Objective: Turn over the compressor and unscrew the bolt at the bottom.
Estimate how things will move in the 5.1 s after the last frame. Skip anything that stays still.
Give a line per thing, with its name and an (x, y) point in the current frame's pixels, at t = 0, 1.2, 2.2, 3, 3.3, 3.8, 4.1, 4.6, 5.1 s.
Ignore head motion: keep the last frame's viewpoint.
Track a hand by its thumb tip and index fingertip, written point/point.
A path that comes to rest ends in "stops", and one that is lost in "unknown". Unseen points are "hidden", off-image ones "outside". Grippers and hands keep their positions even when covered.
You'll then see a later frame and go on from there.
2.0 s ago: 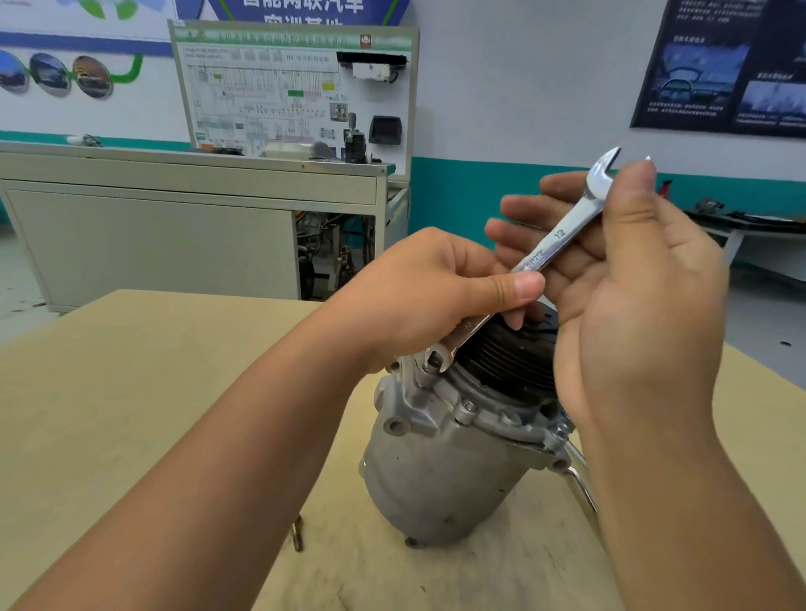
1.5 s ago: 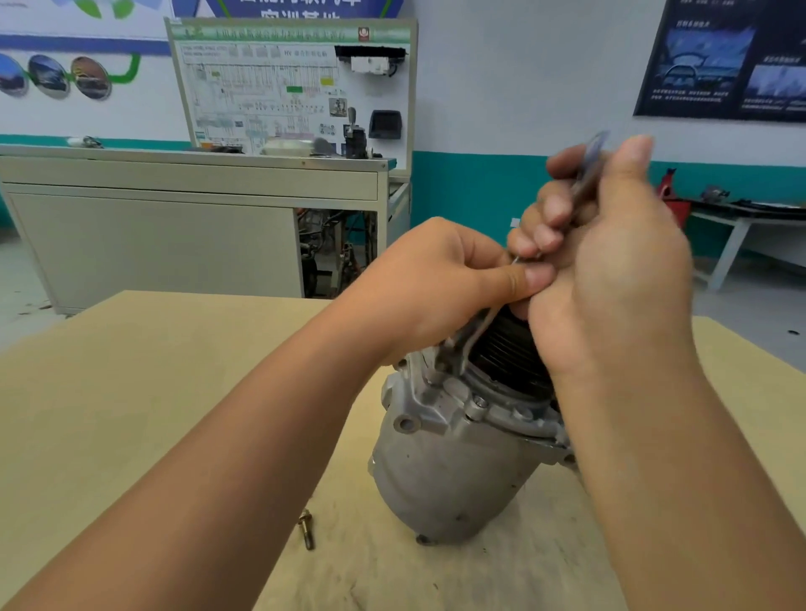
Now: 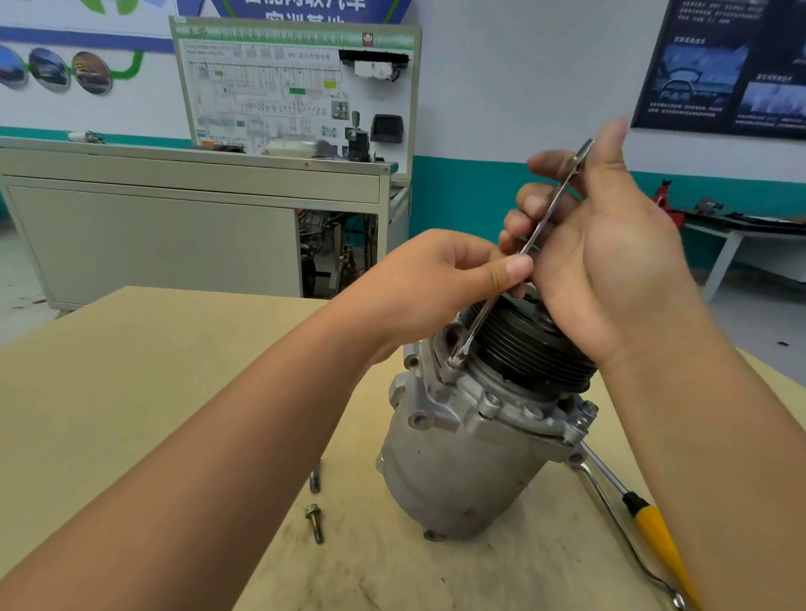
silver open-end wrench: (524, 254) (501, 240) (498, 236) (491, 242) (489, 244) (528, 258) (523, 262) (484, 251) (509, 248)
left hand: (529, 265)/(524, 303) (509, 267)/(519, 287) (501, 263)/(521, 282) (495, 265)/(509, 291) (499, 277)/(513, 299) (536, 309)/(503, 310) (539, 295)/(537, 304) (500, 304)/(469, 309) (526, 296)/(487, 315)
right hand: (607, 130)/(528, 166) (489, 170)/(480, 199) (486, 159)/(476, 189) (479, 163)/(469, 192) (482, 171)/(467, 209) (574, 166)/(532, 213) (563, 175)/(535, 200) (490, 176)/(464, 208) (524, 156)/(497, 194)

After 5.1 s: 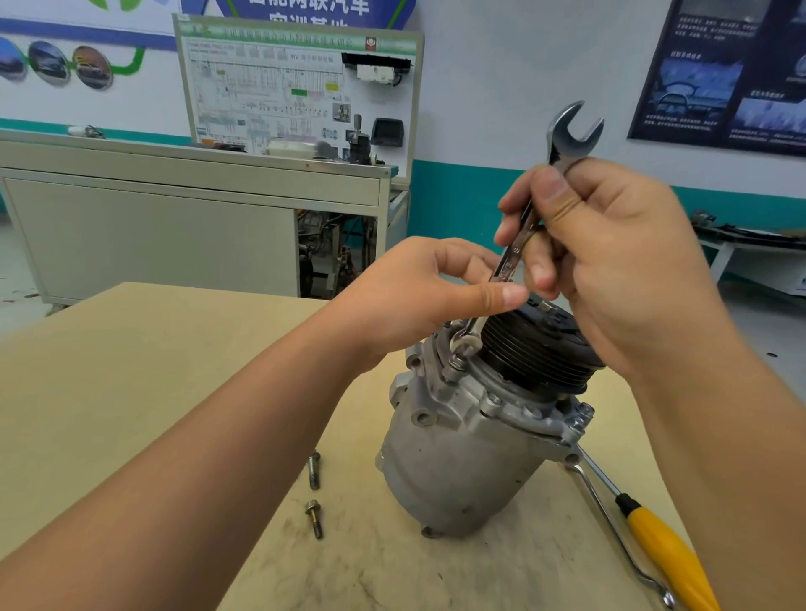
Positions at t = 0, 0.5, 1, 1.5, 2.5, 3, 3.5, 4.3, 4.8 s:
silver open-end wrench: (514, 252) (537, 249) (511, 245) (507, 249) (532, 262) (526, 262) (526, 255) (517, 246) (525, 251)
left hand: (530, 298)/(491, 316) (515, 293)/(516, 300) (503, 294)/(500, 298) (494, 319)/(501, 321) (490, 314)/(507, 343) (486, 315)/(500, 342) (497, 327)/(493, 345) (482, 313)/(508, 316) (497, 322)/(499, 329)
right hand: (531, 164)/(505, 200) (561, 174)/(526, 197) (498, 217)/(495, 246) (500, 220)/(485, 253) (514, 243)/(527, 235) (517, 220)/(516, 224) (529, 211)/(514, 204) (518, 217)/(499, 227) (520, 198)/(492, 225)

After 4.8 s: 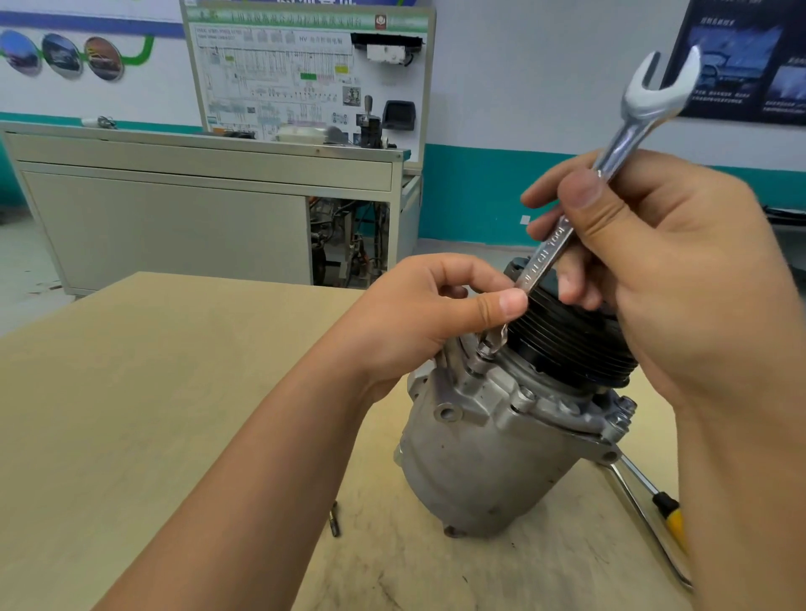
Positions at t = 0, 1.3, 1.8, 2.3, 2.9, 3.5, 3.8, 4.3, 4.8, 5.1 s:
left hand: (530, 307)/(532, 315) (550, 305)/(518, 298) (538, 302)/(531, 262) (529, 287)/(539, 285) (555, 305)/(540, 294) (545, 289)/(550, 281) (547, 294)/(542, 280) (535, 298)/(536, 280) (537, 297)/(539, 285) (540, 301)/(521, 287)
right hand: (563, 160)/(529, 193) (575, 176)/(573, 129) (567, 164)/(554, 144) (572, 165)/(557, 170) (607, 125)/(546, 154) (601, 153)/(580, 174) (601, 164)/(569, 149) (589, 148)/(556, 115) (593, 124)/(550, 170) (600, 125)/(550, 138)

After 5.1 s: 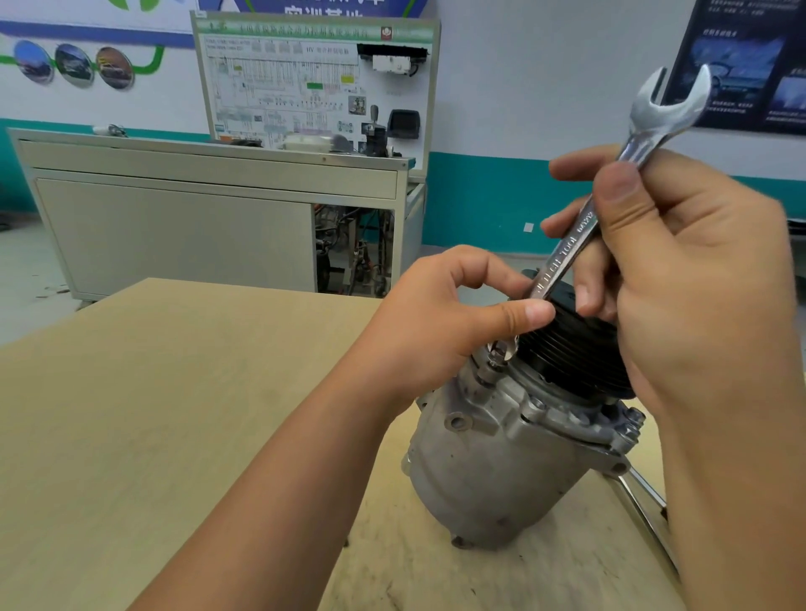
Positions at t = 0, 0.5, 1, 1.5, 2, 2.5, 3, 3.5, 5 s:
silver open-end wrench: (581, 231) (588, 245) (571, 234) (570, 226) (598, 234) (601, 238) (602, 240) (606, 239) (606, 250)
left hand: (551, 314)/(532, 302) (547, 290)/(565, 290) (559, 300)/(550, 296) (541, 301)/(552, 305) (550, 294)/(565, 293) (565, 308)/(574, 308) (571, 310)/(569, 314) (574, 315)/(574, 306) (540, 301)/(568, 299)
right hand: (612, 147)/(563, 158) (624, 170)/(609, 179) (595, 174)/(558, 176) (591, 178)/(562, 200) (615, 143)/(582, 204) (618, 155)/(571, 200) (611, 157)/(576, 226) (612, 165)/(604, 206) (628, 176)/(615, 217)

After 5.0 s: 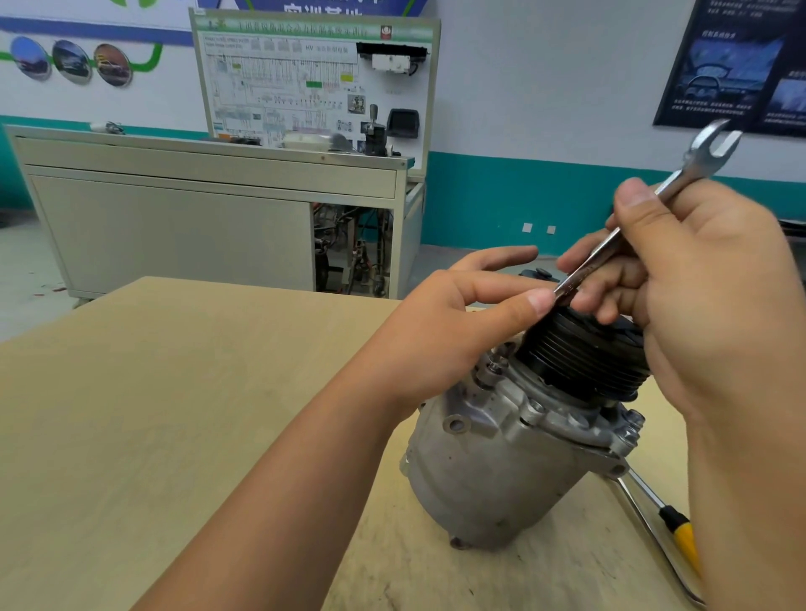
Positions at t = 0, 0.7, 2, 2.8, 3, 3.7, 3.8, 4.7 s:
silver open-end wrench: (606, 251) (610, 253) (613, 241) (601, 248) (598, 246) (546, 240) (551, 239) (551, 230)
left hand: (540, 301)/(567, 299) (544, 306)/(573, 292) (541, 298)/(574, 288) (544, 310)/(573, 295) (545, 308)/(568, 295) (534, 313)/(533, 302) (536, 312)/(542, 303) (540, 314)/(539, 317)
right hand: (629, 177)/(615, 218) (622, 183)/(613, 223) (610, 127)/(614, 194) (606, 180)/(596, 212) (610, 181)/(578, 193) (521, 222)/(516, 217) (523, 218)/(521, 217) (529, 219)/(515, 235)

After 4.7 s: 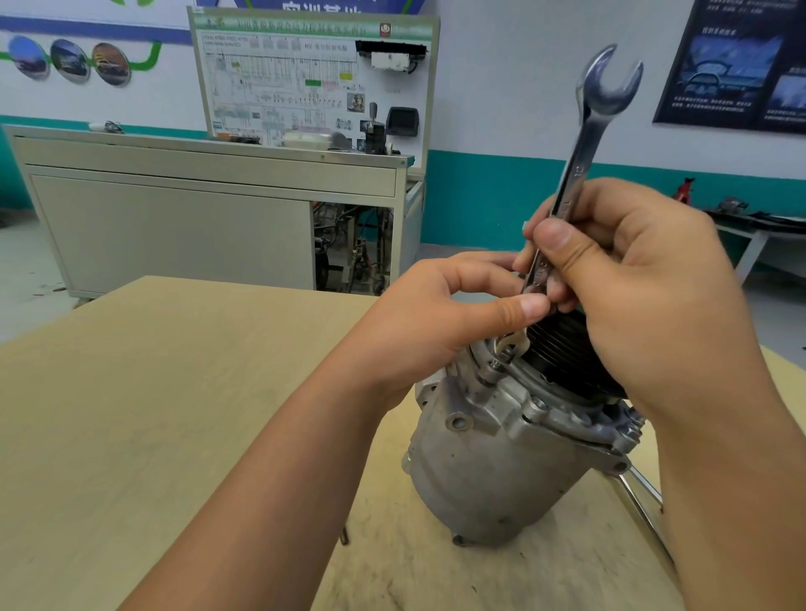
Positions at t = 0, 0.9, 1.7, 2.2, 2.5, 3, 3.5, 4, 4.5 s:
silver open-end wrench: (554, 227) (585, 232) (603, 241) (607, 238) (604, 247) (608, 252) (608, 254) (605, 250) (568, 244)
left hand: (543, 311)/(542, 315) (562, 316)/(561, 309) (550, 299)/(550, 307) (552, 295)/(563, 292) (553, 300)/(567, 294) (547, 301)/(571, 292) (554, 305)/(575, 289) (552, 295)/(576, 282) (543, 301)/(553, 287)
right hand: (531, 217)/(518, 232) (575, 184)/(533, 232) (596, 192)/(594, 218) (610, 182)/(608, 201) (597, 195)/(598, 219) (606, 205)/(607, 221) (607, 202)/(606, 233) (598, 221)/(589, 250) (570, 219)/(549, 194)

